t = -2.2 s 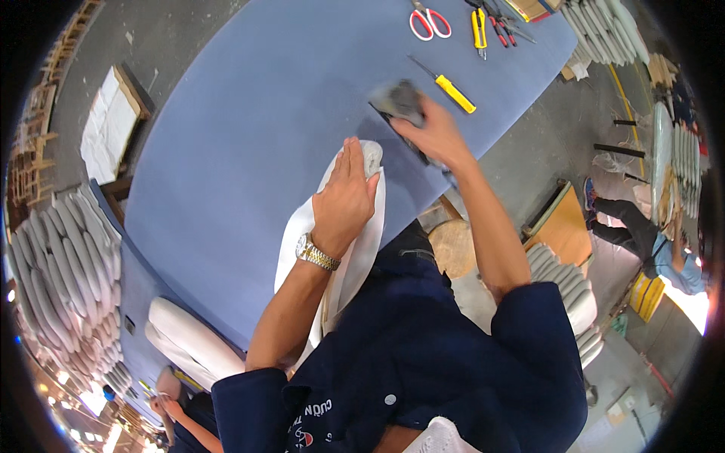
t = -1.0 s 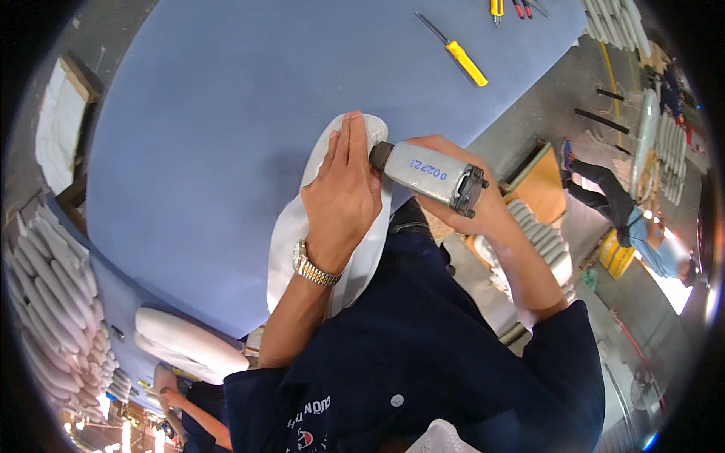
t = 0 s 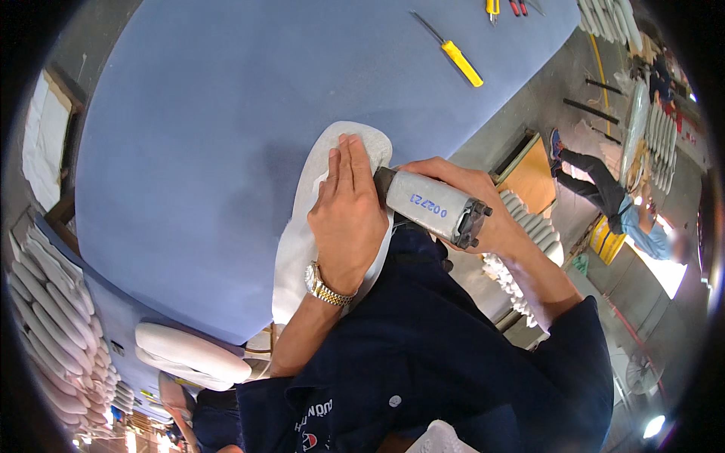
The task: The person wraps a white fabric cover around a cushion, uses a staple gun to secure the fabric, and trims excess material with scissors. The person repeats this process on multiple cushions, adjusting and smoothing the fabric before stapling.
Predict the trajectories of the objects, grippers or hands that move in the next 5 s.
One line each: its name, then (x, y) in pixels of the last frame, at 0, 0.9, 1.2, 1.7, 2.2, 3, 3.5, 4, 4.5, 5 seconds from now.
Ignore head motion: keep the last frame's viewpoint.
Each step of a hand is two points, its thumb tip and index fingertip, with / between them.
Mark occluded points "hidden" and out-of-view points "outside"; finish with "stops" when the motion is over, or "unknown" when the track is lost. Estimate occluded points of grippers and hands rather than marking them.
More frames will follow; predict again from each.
fabric-covered cushion: (328, 226) (359, 253) (340, 292) (281, 400) (226, 349) (205, 307) (148, 265) (151, 302) (245, 367) (246, 354)
silver pneumatic staple gun: (435, 207) (421, 86) (411, 112) stops
red and white handled scissors: outside outside outside outside outside outside outside outside (485, 452) (349, 447)
left hand: (363, 191)/(349, 137) (419, 129)/(400, 144) (352, 162)/(329, 199) (159, 451)/(182, 419) (93, 403)/(102, 349) unknown
right hand: (420, 229)/(404, 169) (423, 102)/(429, 65) (574, 439)/(597, 434) outside outside outside outside outside (368, 92)/(344, 53) (348, 368)/(300, 325)

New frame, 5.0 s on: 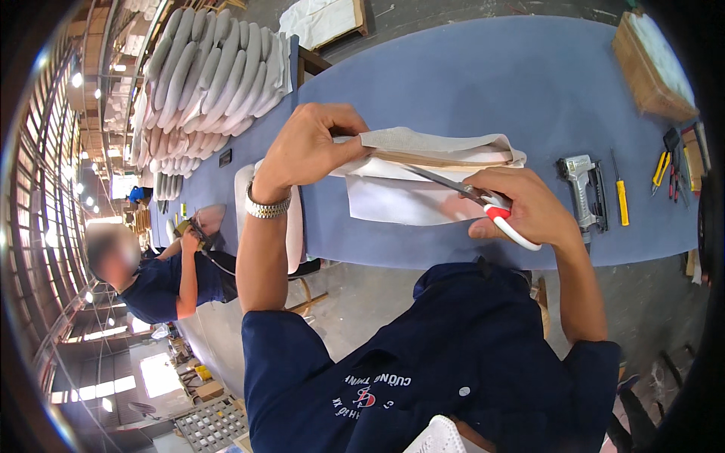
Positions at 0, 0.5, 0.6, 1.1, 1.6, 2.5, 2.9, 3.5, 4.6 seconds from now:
fabric-covered cushion: (425, 170) (416, 181) (417, 185) (418, 192) (420, 192) (421, 191) (420, 191) (415, 188) (410, 184)
red and white handled scissors: (480, 199) (456, 202) (453, 203) (444, 210) (446, 214) (446, 212) (441, 211) (437, 204) (393, 150)
left hand: (357, 147)/(360, 140) (357, 174)/(354, 172) (357, 179)/(356, 177) (363, 191)/(364, 187) (374, 189)/(371, 186) (374, 187)/(370, 186) (371, 184)/(366, 185) (372, 170)/(360, 175) (382, 128)/(390, 131)
right hand: (469, 241)/(470, 193) (448, 241)/(452, 202) (445, 242)/(450, 204) (438, 248)/(442, 207) (439, 242)/(445, 208) (440, 241)/(444, 205) (437, 247)/(442, 205) (435, 233)/(439, 193) (403, 151)/(401, 118)

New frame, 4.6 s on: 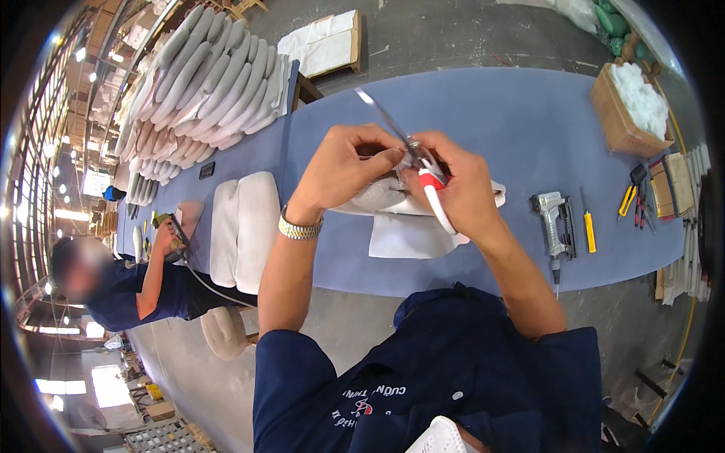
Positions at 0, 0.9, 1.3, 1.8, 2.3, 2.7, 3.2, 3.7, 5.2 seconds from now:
fabric-covered cushion: (406, 206) (397, 213) (396, 227) (396, 227) (396, 227) (396, 227) (396, 227) (396, 227) (438, 269)
red and white handled scissors: (419, 161) (489, 228) (391, 275) (387, 325) (474, 243) (603, 215) (601, 220) hidden (600, 222)
left hand: (394, 150)/(398, 154) (312, 175)/(324, 189) (422, 255)/(424, 242) (431, 313)/(431, 310) (429, 279)/(423, 279) (463, 327)/(459, 329) (452, 313)/(449, 314) (442, 316)/(442, 313) (310, 229)/(342, 232)
right hand: (410, 172)/(412, 142) (504, 208)/(505, 195) (432, 251)/(432, 239) (432, 303)/(428, 291) (501, 225)/(499, 206) (601, 214)/(607, 198) (596, 217)/(601, 205) (564, 195)/(563, 185) (496, 267)/(488, 271)

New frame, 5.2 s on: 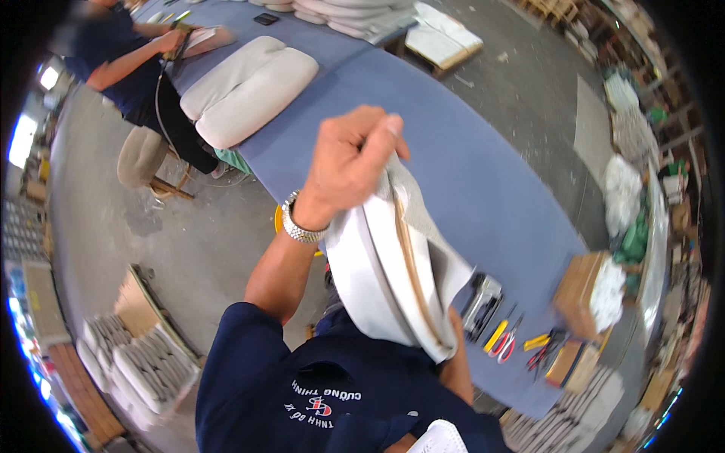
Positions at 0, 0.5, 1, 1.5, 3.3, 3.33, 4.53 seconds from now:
fabric-covered cushion: (397, 255) (427, 248) (338, 245) (368, 281) (427, 292) (428, 290) (432, 234)
red and white handled scissors: (507, 340) (507, 340) (507, 340) (507, 340) (507, 340) (507, 340) (526, 320)
left hand: (393, 120)/(397, 150) (423, 138)/(413, 159) (278, 142)/(278, 151) (232, 217)/(248, 220) (471, 250)/(471, 245) (470, 249)/(468, 245) (424, 183)/(431, 176)
right hand: (419, 297)/(408, 295) (478, 264)/(488, 214) (456, 299)/(460, 282) (483, 270)/(455, 260) (483, 250)/(487, 231) (481, 252)/(485, 234) (511, 322)/(524, 313)

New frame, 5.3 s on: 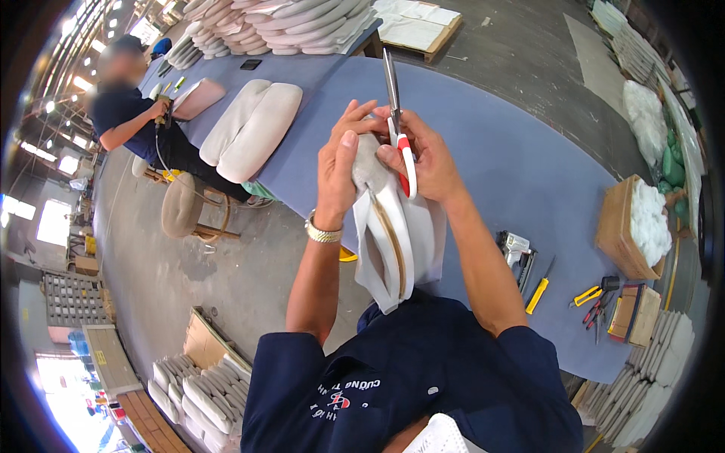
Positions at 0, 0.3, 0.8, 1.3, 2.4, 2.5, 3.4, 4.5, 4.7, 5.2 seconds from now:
fabric-covered cushion: (391, 224) (392, 215) (377, 193) (387, 195) (382, 216) (382, 216) (383, 217) (388, 210) (388, 211) (386, 219)
red and white handled scissors: (400, 136) (468, 152) (456, 184) (379, 209) (419, 242) (419, 244) (422, 239) (425, 240) (423, 237) (424, 243)
left hand: (351, 136)/(372, 121) (361, 132)/(363, 118) (344, 167)/(323, 128) (343, 186)/(325, 159) (347, 223)/(332, 178) (349, 222)/(334, 178) (351, 224)/(334, 179) (362, 218)/(350, 167) (366, 222)/(353, 170) (360, 233)/(350, 184)
right hand: (380, 148)/(378, 113) (449, 147)/(449, 134) (417, 197)/(430, 165) (357, 239)/(359, 191) (403, 272)/(390, 257) (404, 275)/(390, 255) (399, 277)/(402, 237) (404, 278)/(412, 239) (401, 277)/(408, 236) (401, 283)/(405, 245)

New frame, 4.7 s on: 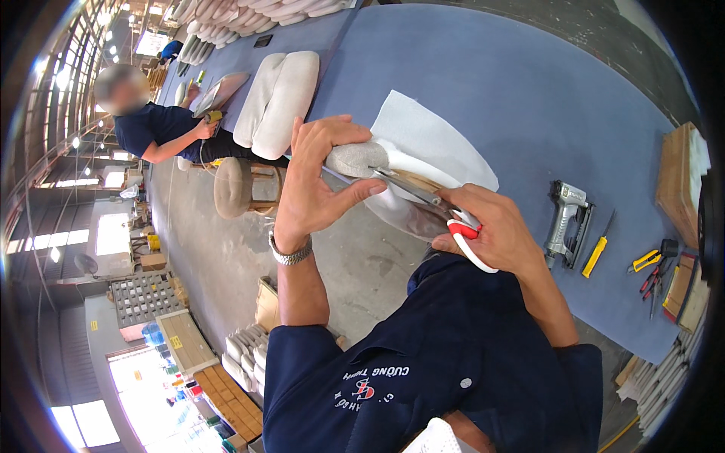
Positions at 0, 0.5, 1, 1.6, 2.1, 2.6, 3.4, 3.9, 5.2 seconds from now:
fabric-covered cushion: (410, 178) (408, 188) (404, 191) (404, 186) (403, 185) (405, 175) (430, 171) (430, 179) (515, 154)
red and white handled scissors: (446, 210) (447, 217) (444, 218) (441, 211) (440, 211) (547, 184) (612, 253) stops
left hand: (386, 192)/(363, 137) (381, 206)/(360, 155) (375, 210)/(366, 163) (375, 204)/(364, 156) (373, 205)/(362, 156) (357, 179)/(342, 133) (368, 119)/(379, 108) (388, 136)/(397, 126) (437, 193)/(449, 185)
right hand: (433, 249)/(441, 200) (431, 258)/(437, 212) (429, 252)/(440, 215) (424, 248)/(432, 199) (423, 244)/(432, 204) (533, 193)/(548, 166) (528, 171)/(529, 157) (429, 161)/(436, 157) (582, 102)/(588, 95)

